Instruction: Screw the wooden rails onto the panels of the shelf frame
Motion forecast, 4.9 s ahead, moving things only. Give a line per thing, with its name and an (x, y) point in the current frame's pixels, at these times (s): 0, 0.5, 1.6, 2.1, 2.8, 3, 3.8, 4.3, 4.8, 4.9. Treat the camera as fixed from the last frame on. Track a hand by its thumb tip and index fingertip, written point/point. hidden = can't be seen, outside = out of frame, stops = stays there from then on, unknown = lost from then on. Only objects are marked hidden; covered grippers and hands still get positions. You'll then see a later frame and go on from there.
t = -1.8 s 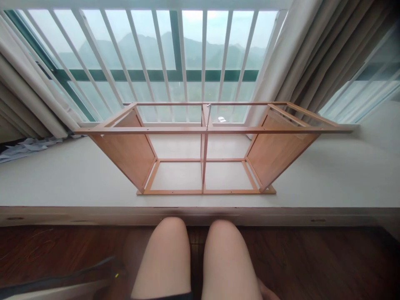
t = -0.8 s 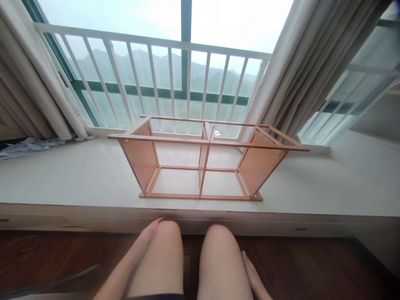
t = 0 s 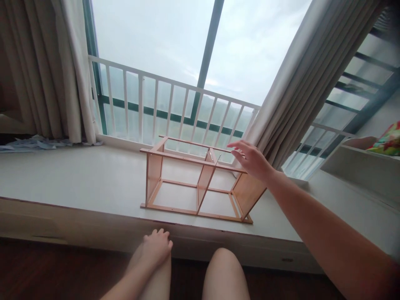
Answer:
left hand: (169, 241)/(167, 240) (169, 239)/(168, 239) (172, 238)/(170, 239) (173, 238)/(171, 239) (174, 238)/(172, 239) (174, 238)/(172, 239) (176, 238)/(173, 239) (177, 238)/(174, 239) (180, 239)/(177, 239) (181, 240)/(178, 239)
right hand: (232, 152)/(227, 149) (221, 155)/(221, 157) (219, 150)/(220, 155) (221, 154)/(219, 158) stops

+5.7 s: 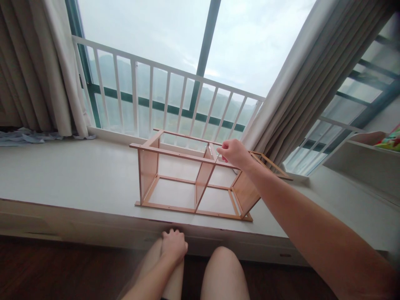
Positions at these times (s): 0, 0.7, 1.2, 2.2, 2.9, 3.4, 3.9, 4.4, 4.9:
left hand: (184, 242)/(181, 240) (183, 241)/(180, 240) (183, 241)/(181, 240) (183, 242)/(181, 241) (172, 246)/(170, 245) (165, 248)/(166, 247) (169, 245)/(169, 244) (161, 237)/(162, 234) (167, 233)/(157, 234)
right hand: (219, 150)/(224, 157) (223, 153)/(218, 156) (223, 152)/(216, 155) (225, 153)/(219, 158) (218, 151)/(222, 160) (214, 154)/(222, 161) (209, 155)/(219, 161) (237, 213)/(233, 219) (211, 256)/(217, 241)

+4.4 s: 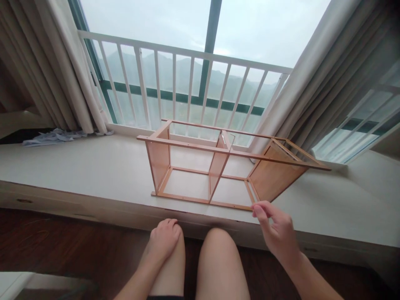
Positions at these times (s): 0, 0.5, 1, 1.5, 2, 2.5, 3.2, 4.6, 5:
left hand: (176, 226)/(177, 223) (182, 222)/(172, 222) (184, 217)/(173, 221) (174, 226)/(164, 219) (166, 243)/(145, 230) (175, 234)/(159, 227) (181, 221)/(169, 220) (179, 229)/(166, 225) (181, 225)/(169, 221)
right hand: (256, 209)/(251, 214) (226, 247)/(233, 232) (225, 236)/(232, 227) (223, 241)/(232, 231) (226, 241)/(234, 232) (226, 241)/(234, 231) (225, 236)/(232, 227) (234, 245)/(242, 236) (228, 238)/(235, 231)

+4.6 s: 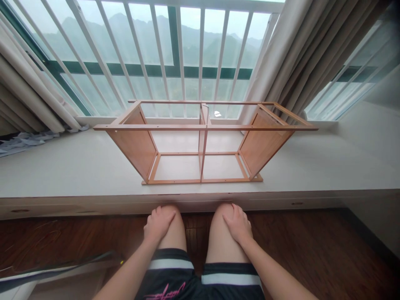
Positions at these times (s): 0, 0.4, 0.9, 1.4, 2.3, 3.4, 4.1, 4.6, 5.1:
left hand: (173, 211)/(161, 210) (175, 207)/(164, 205) (177, 204)/(166, 203) (174, 208)/(164, 208) (172, 212)/(161, 208) (177, 204)/(167, 202) (174, 212)/(162, 210) (166, 212)/(152, 215) (167, 206)/(157, 211)
right hand: (226, 214)/(233, 205) (221, 210)/(227, 202) (219, 207)/(225, 200) (221, 211)/(227, 203) (226, 215)/(232, 205) (218, 208)/(224, 200) (222, 215)/(228, 205) (229, 214)/(240, 207) (224, 208)/(233, 204)

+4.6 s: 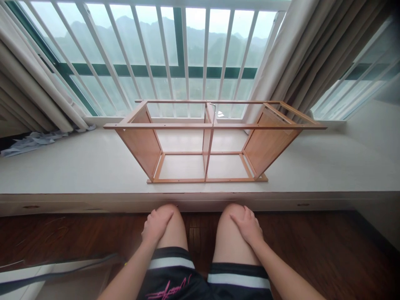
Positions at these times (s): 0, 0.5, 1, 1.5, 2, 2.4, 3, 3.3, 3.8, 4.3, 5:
left hand: (171, 210)/(157, 212) (171, 204)/(162, 208) (176, 201)/(165, 205) (177, 207)/(170, 208) (177, 207)/(173, 207) stops
right hand: (233, 213)/(245, 206) (229, 207)/(238, 203) (226, 205)/(234, 201) (227, 212)/(234, 205) (219, 106)/(229, 118) (207, 99)/(218, 112) (206, 105)/(218, 117) (205, 105)/(213, 117) (216, 104)/(211, 113) (220, 108)/(213, 117) (211, 110)/(217, 117)

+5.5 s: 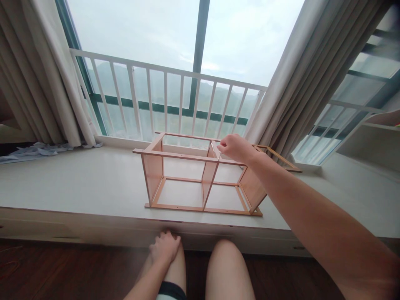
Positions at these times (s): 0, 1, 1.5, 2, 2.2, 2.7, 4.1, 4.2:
right hand: (220, 147)/(228, 154) (226, 151)/(220, 155) (226, 153)/(218, 156) (215, 150)/(224, 156) (215, 149)/(223, 154) (216, 147)/(225, 155) stops

